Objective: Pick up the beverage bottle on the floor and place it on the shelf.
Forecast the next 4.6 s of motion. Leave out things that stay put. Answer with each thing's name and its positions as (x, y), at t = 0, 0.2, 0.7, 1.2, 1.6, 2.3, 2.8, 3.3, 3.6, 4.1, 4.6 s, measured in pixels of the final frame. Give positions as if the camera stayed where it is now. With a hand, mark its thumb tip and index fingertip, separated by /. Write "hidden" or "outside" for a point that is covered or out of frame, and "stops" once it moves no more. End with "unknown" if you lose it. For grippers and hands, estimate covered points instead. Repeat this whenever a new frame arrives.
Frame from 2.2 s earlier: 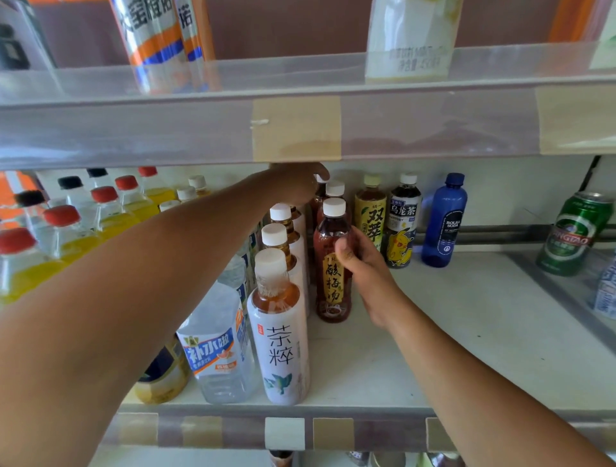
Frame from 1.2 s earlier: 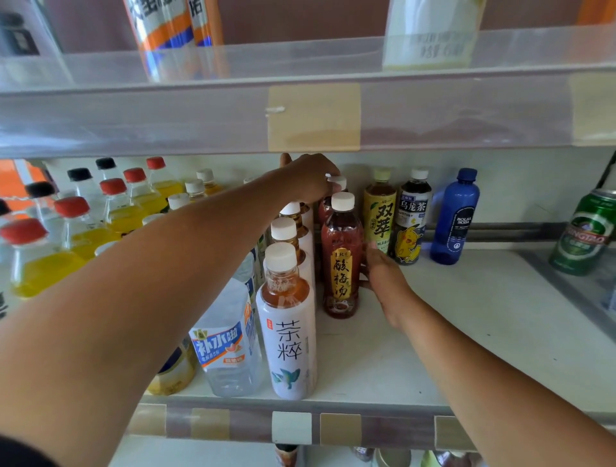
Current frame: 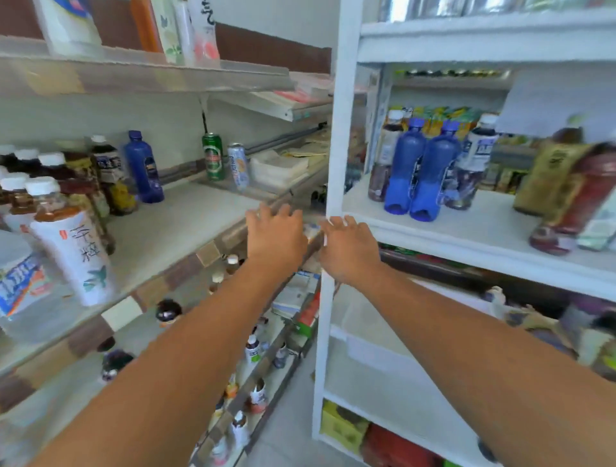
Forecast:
red plum drink bottle: hidden hidden outside outside outside outside outside outside outside outside (234, 373)
red plum drink bottle: hidden hidden outside outside outside outside outside outside outside (456, 437) (299, 346)
left hand: (297, 232)/(295, 217) (368, 259)/(362, 247) (547, 408)/(523, 386) outside outside outside outside outside outside (394, 438)/(398, 429) (239, 307)/(225, 303)
right hand: (323, 247)/(322, 224) (407, 272)/(406, 247) (585, 430)/(569, 387) outside outside outside outside outside outside (466, 379)/(431, 400) (283, 297)/(267, 295)

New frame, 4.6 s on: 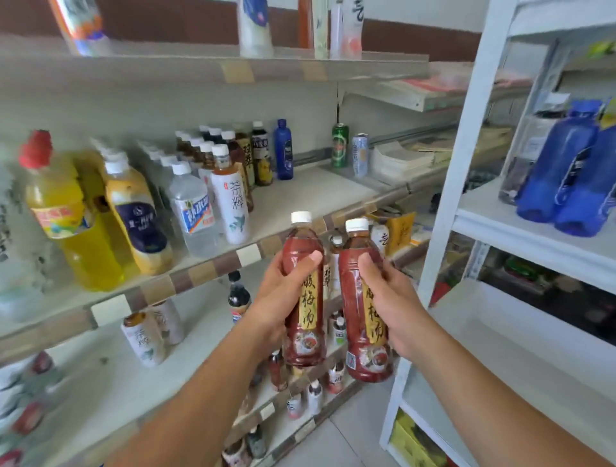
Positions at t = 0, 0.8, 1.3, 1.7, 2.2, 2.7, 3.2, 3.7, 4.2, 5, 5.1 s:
red plum drink bottle: (303, 294) (262, 155) (243, 172) (237, 160) stops
red plum drink bottle: (365, 303) (295, 185) (271, 176) (258, 179) (258, 185) stops
left hand: (322, 256)/(312, 254) (275, 144)/(265, 137) (254, 166)/(249, 157) (247, 156)/(242, 143) (249, 149)/(241, 137) (248, 116)/(241, 122) (366, 289)/(366, 270) (385, 436)/(388, 419) outside outside outside
right hand: (357, 251)/(347, 255) (282, 160)/(287, 161) (259, 158)/(265, 155) (250, 167)/(252, 160) (253, 182)/(256, 176) (283, 178)/(296, 172) (401, 321)/(403, 300) outside/(433, 454) outside outside outside

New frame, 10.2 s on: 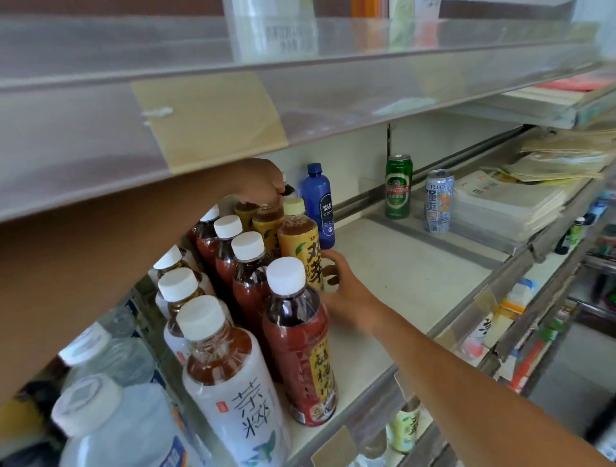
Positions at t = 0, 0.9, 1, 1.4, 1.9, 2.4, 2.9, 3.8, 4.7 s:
yellow-label tea bottle: (300, 246) (360, 410) stops
left hand: (275, 202)/(273, 200) outside outside outside outside outside outside outside outside

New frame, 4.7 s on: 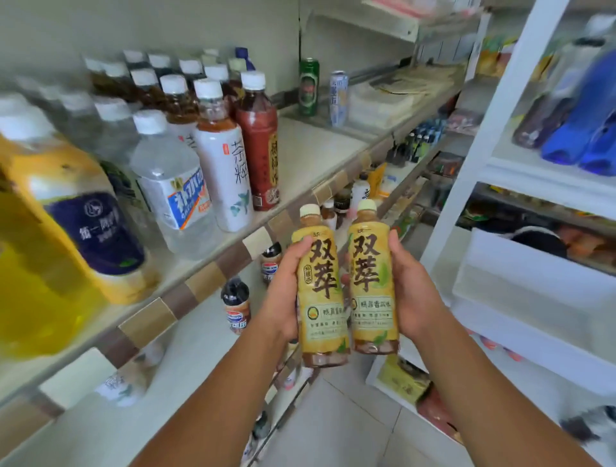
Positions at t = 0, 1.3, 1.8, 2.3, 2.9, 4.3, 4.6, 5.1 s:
yellow-label tea bottle: (320, 291) (337, 73) (300, 98) (275, 81) (278, 82) (272, 86) (271, 84) (266, 84)
yellow-label tea bottle: (372, 282) (351, 102) (328, 92) (307, 110) (304, 115) (305, 114) (306, 113) (294, 115)
left hand: (318, 242)/(345, 258) (333, 69)/(319, 60) (289, 104)/(274, 79) (249, 75)/(262, 64) (261, 84)/(274, 76) (263, 79)/(267, 78) (264, 79)/(268, 76) (284, 21)/(265, 50)
right hand: (390, 231)/(349, 245) (341, 83)/(323, 93) (314, 101)/(306, 83) (297, 120)/(284, 89) (290, 138)/(282, 108) (291, 138)/(285, 106) (289, 139)/(286, 106) (318, 106)/(308, 104)

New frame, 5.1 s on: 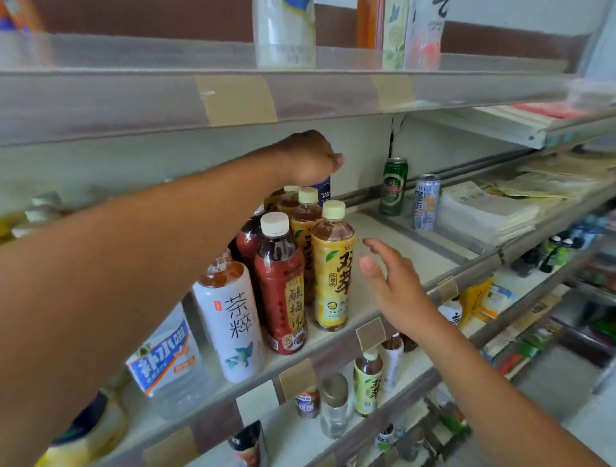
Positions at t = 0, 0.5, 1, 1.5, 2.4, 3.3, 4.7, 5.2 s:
left hand: (339, 152)/(317, 178) (469, 311)/(450, 273) unknown
right hand: (360, 252)/(363, 235) (569, 417)/outside unknown

